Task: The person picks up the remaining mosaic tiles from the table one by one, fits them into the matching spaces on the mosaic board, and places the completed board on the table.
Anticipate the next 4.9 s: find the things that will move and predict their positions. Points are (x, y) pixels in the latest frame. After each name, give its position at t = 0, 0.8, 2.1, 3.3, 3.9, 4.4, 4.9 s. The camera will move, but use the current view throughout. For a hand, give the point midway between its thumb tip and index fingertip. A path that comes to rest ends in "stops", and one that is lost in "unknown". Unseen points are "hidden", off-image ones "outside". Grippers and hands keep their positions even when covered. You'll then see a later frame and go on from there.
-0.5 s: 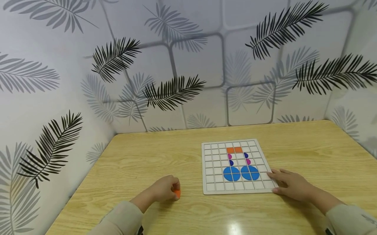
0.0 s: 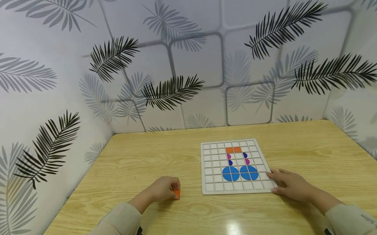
orange square mosaic tile: (177, 195) (191, 187) (226, 156) (244, 149) (246, 149) stops
left hand: (180, 189) (194, 179) (224, 151) (239, 144) (241, 144) (244, 147) (242, 144)

